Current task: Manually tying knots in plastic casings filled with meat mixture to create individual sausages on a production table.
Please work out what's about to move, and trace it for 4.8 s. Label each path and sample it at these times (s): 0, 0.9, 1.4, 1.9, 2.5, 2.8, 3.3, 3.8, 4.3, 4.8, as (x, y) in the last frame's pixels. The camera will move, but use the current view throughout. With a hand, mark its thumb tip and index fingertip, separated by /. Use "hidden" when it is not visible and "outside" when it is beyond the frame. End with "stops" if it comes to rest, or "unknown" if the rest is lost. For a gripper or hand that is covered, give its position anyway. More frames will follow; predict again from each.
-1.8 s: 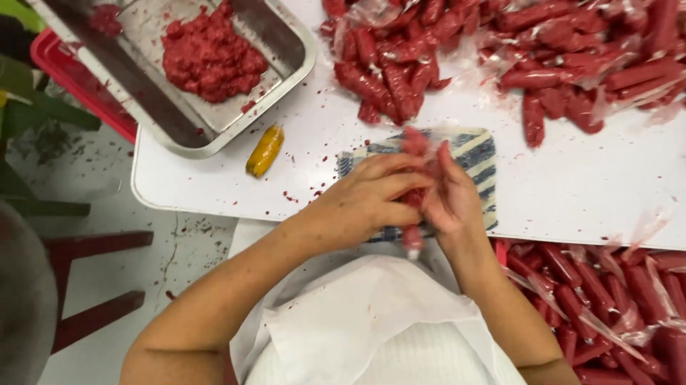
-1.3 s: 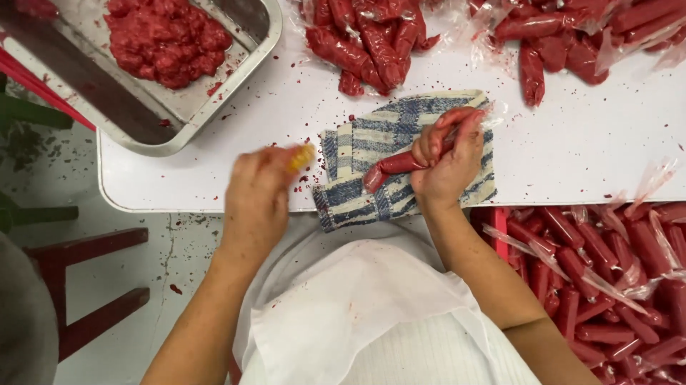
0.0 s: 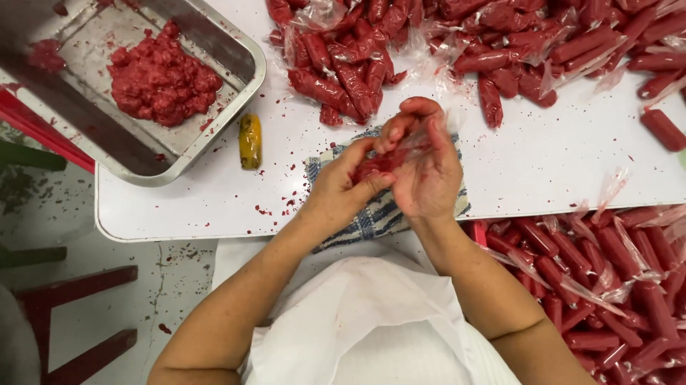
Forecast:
red sausage in plastic casing: (384, 164) (309, 199) (246, 221) (173, 238) (257, 175) (330, 198) (346, 170) (355, 185) (375, 164) (339, 185)
left hand: (390, 179)/(382, 144) (320, 207)/(303, 216) (264, 219)/(251, 236) (175, 229)/(194, 246) (251, 165)/(280, 159) (336, 178)/(339, 193) (351, 177)/(348, 109) (358, 154)/(374, 162) (374, 154)/(385, 163) (308, 176)/(328, 191)
right hand: (432, 119)/(407, 111) (341, 162)/(343, 189) (252, 180)/(273, 178) (109, 42)/outside (265, 174)/(258, 184) (340, 191)/(325, 206) (362, 163)/(348, 182) (362, 177)/(335, 190) (363, 168)/(352, 179) (350, 173)/(342, 188)

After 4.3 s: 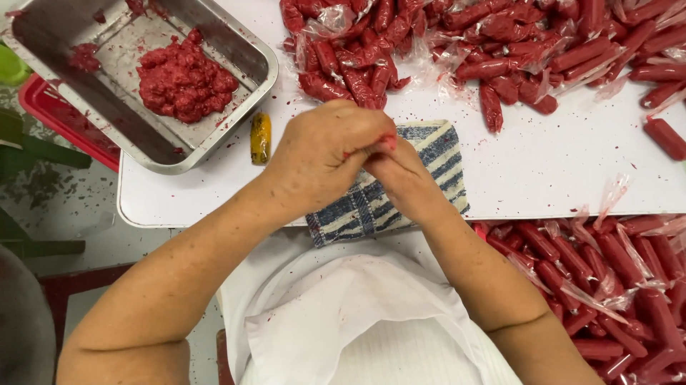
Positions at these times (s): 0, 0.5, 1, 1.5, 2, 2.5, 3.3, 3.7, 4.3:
red sausage in plastic casing: (381, 152) (346, 167) (332, 182) (345, 251) (344, 186) (349, 160) (349, 176) (337, 179) (319, 225)
left hand: (379, 136)/(389, 145) (317, 152)/(335, 167) (311, 222)/(320, 234) (336, 217)/(345, 221) (342, 183)/(344, 184) (356, 146)/(358, 159) (227, 181)/(238, 162) (321, 223)/(326, 232) (326, 205)/(337, 206)
right hand: (370, 160)/(360, 171) (357, 158)/(349, 174) (313, 218)/(308, 211) (370, 237)/(372, 240) (358, 168)/(349, 177) (401, 137)/(389, 118) (332, 188)/(333, 181) (313, 214)/(308, 200) (357, 210)/(354, 206)

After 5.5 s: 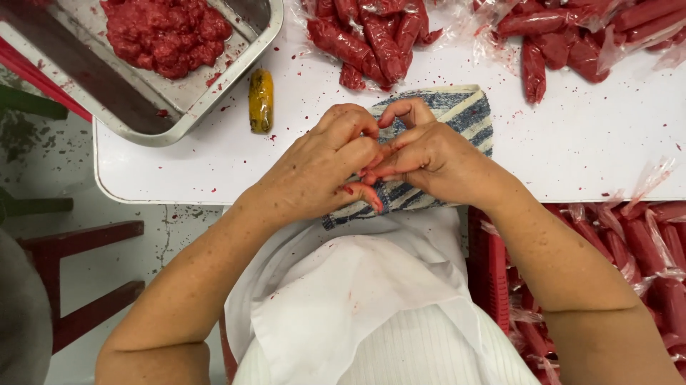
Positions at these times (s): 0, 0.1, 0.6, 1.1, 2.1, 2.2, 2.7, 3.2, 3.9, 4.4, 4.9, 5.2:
red sausage in plastic casing: (367, 174) (368, 169) (388, 165) (375, 168) hidden hidden hidden hidden hidden hidden hidden hidden
red sausage in plastic casing: hidden hidden hidden hidden outside outside (357, 20) (386, 167) (352, 167) (325, 178) (233, 222) (112, 265)
left hand: (389, 201)/(359, 168) (390, 192)/(361, 163) (384, 165)/(372, 151) (391, 167)/(400, 168) (341, 98)/(345, 71) (335, 43)/(338, 20) (364, 36)/(351, 32) (360, 180)/(342, 119) (370, 172)/(353, 176) (352, 187)/(322, 188) (258, 237)/(236, 250) (159, 285)/(162, 278)
right hand: (382, 174)/(366, 174) (385, 177)/(366, 168) (371, 169)/(401, 141) (378, 178)/(361, 164) unknown

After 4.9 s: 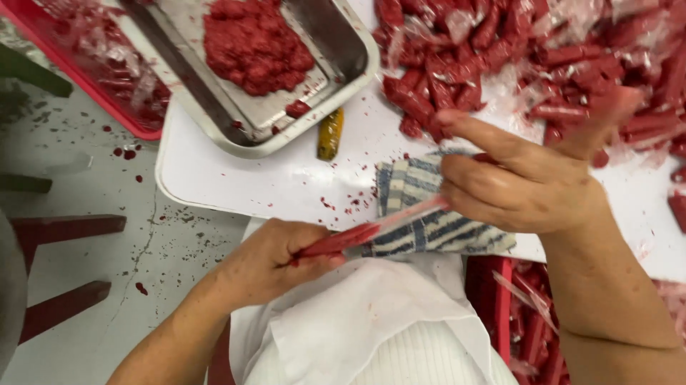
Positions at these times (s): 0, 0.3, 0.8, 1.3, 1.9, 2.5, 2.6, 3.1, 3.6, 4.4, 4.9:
red sausage in plastic casing: (327, 245) (246, 273) (392, 183) (460, 211) (419, 206) (421, 241) (410, 200) (447, 209) (457, 204) (452, 205) (579, 149)
left hand: (342, 261)/(315, 271) (277, 297)/(264, 290) (380, 225)/(367, 146) (462, 194)/(484, 205) (379, 241)/(383, 257) (429, 229)/(432, 237) (427, 216)/(430, 234) (447, 208)/(442, 221) (453, 234)/(441, 206) (429, 201)/(440, 182) (432, 158)/(474, 116)
right hand: (445, 204)/(453, 162) outside (413, 164)/(405, 191) (449, 195)/(435, 213) (382, 234)/(380, 232) (453, 230)/(454, 229) (452, 205)/(449, 207) (456, 208)/(449, 227) (447, 203)/(444, 193) (463, 201)/(444, 171) (604, 120)/(581, 117)

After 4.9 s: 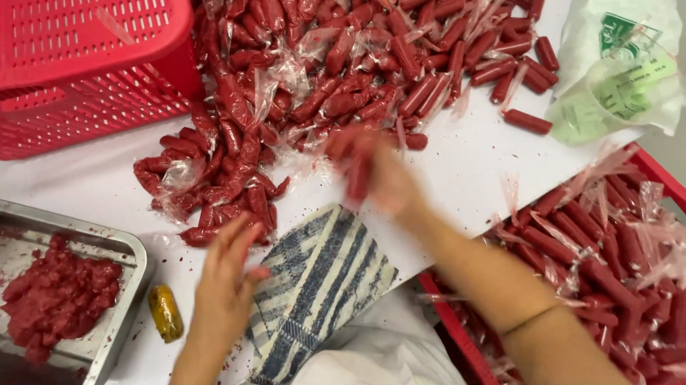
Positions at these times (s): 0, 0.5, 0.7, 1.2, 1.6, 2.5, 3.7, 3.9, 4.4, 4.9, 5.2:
blue and white striped cloth: (318, 283) (312, 271) (304, 274) stops
red sausage in plastic casing: hidden (231, 183) (237, 180) (274, 259) (237, 333) (218, 362) outside outside outside outside outside
left hand: (262, 266)/(258, 218) (311, 303)/(308, 277) (269, 178)/(238, 166) (283, 275)/(272, 248) (270, 319)/(267, 315) (238, 356)/(225, 368) outside outside outside outside/(166, 375) outside
right hand: (360, 140)/(340, 153) (437, 48)/(409, 42) (317, 280)/(297, 276) (319, 188)/(284, 197) (237, 278)/(220, 272) (253, 319)/(247, 334) outside/(181, 382) outside/(158, 373) outside (218, 333)/(216, 350) (249, 340)/(251, 356)

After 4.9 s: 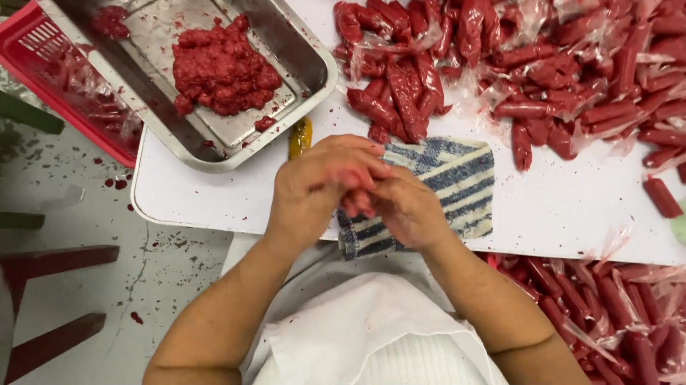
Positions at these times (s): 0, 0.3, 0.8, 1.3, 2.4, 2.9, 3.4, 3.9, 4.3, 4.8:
red sausage in plastic casing: (359, 200) (382, 209) (380, 211) (373, 243) (405, 212) (409, 207) (513, 150) hidden hidden hidden
red sausage in plastic casing: hidden hidden hidden hidden hidden hidden (419, 95) (419, 95) (423, 118) (422, 206)
left hand: (370, 189)/(382, 180) (386, 204)/(394, 208) (342, 241)/(352, 257) (387, 246)/(391, 233) (419, 231)/(395, 205) (407, 211)/(411, 208) (408, 147)/(407, 137) (406, 118)/(419, 97) (423, 113)/(426, 104) (397, 193)/(399, 153)
right hand: (368, 185)/(359, 197) (400, 206)/(384, 221) (346, 241)/(346, 238) (409, 229)/(410, 228) (414, 222)/(397, 209) (387, 217)/(400, 186) (542, 122)/(512, 128) unknown

